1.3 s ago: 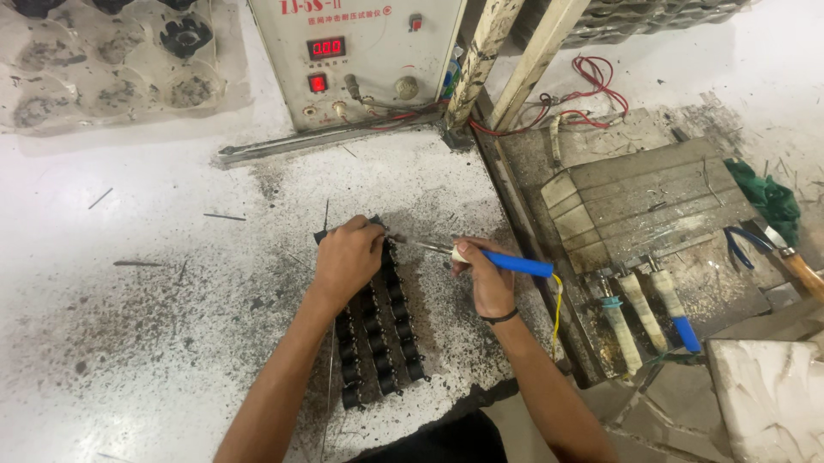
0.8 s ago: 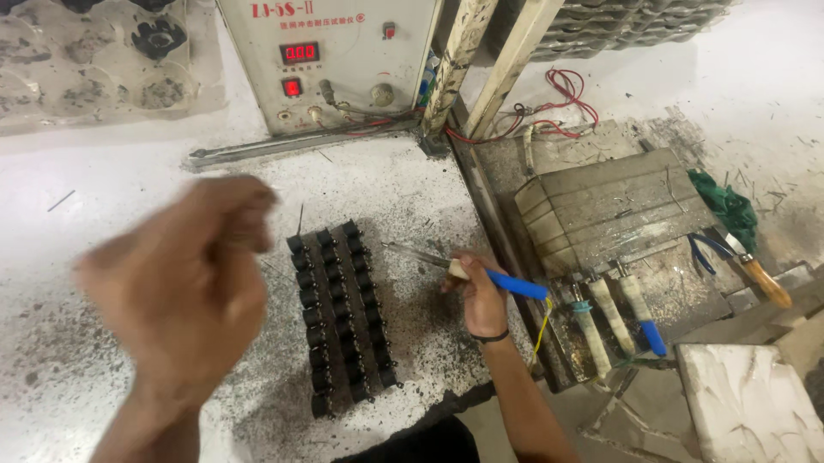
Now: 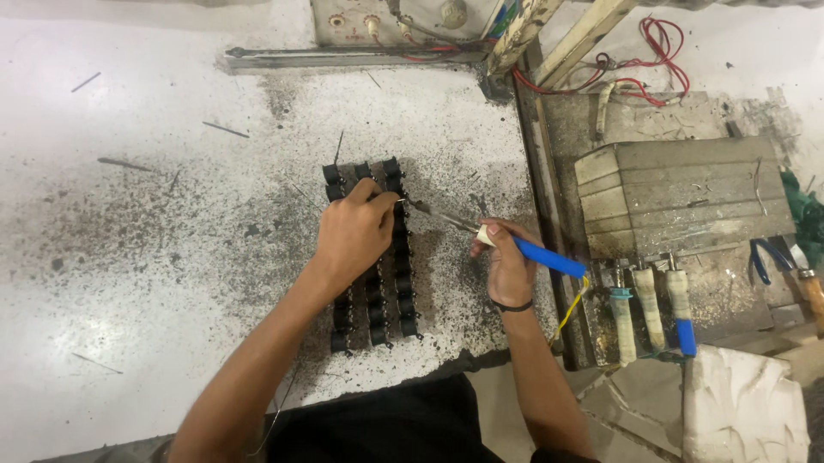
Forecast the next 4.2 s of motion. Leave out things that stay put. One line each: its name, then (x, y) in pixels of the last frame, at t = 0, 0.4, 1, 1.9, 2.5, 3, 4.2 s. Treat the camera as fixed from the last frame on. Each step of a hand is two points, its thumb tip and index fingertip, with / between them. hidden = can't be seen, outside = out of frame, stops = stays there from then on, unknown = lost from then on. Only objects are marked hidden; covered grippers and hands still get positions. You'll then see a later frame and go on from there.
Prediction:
soldering iron with blue handle and yellow cord: (502, 240) (505, 253) (501, 255) (499, 258) (498, 258) (515, 281) (507, 286)
left hand: (390, 205)/(398, 196) (391, 228)/(398, 219) (398, 231)/(404, 221) (393, 229)/(398, 225) (392, 223)/(395, 222) (376, 231)/(387, 222) (393, 245)/(388, 243)
right hand: (496, 228)/(485, 222) (500, 239)/(490, 235) (492, 243)/(484, 237) (492, 242)/(483, 235) (486, 242)/(478, 234) (513, 267)/(498, 255) (502, 268)/(495, 263)

